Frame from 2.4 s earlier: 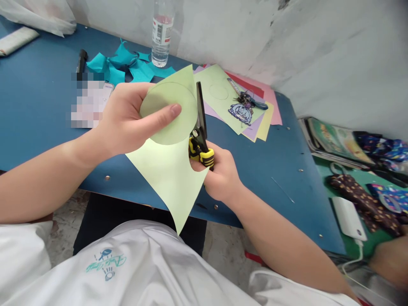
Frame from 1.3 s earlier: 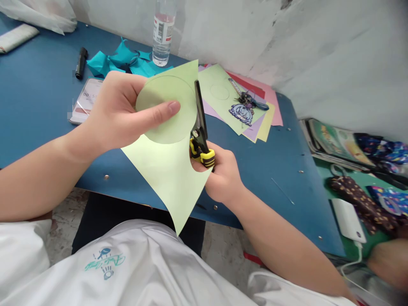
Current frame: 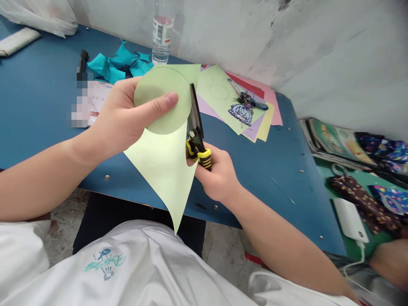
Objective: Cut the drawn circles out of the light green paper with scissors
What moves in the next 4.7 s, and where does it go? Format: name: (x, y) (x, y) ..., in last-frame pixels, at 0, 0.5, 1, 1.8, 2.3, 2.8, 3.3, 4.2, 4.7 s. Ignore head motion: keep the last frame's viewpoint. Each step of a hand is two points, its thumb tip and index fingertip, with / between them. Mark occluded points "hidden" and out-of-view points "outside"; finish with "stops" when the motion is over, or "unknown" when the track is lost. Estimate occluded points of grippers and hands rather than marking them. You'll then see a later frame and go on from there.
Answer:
left hand: (188, 95)/(174, 105) (197, 101)/(165, 122) (192, 106)/(163, 124) (186, 111)/(163, 122) (192, 120)/(162, 120) (190, 119)/(160, 120) (188, 113)/(154, 118) (192, 108)/(159, 115) (183, 105)/(162, 114)

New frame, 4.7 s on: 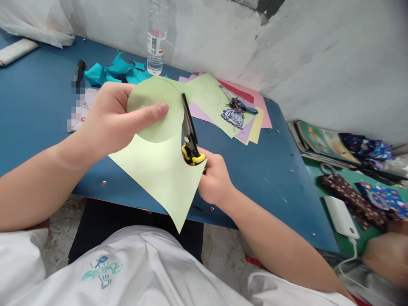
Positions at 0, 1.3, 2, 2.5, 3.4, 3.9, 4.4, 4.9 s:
light green paper sheet with large drawn circle: (157, 149) (155, 148) (156, 152) (158, 154) (155, 153) (153, 154) (151, 154) (148, 153)
left hand: (176, 114)/(157, 121) (170, 107)/(152, 115) (172, 109)/(152, 122) (181, 120)/(149, 129) (185, 121)/(151, 130) (184, 117)/(146, 131) (177, 110)/(128, 124) (165, 104)/(129, 122)

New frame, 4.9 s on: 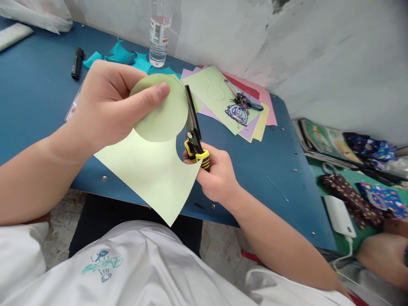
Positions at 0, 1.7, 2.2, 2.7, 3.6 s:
light green paper sheet with large drawn circle: (150, 148) (144, 147) (134, 150) (134, 153) (134, 158)
left hand: (170, 94)/(130, 115) (185, 97)/(143, 117) (185, 104)/(145, 116) unknown

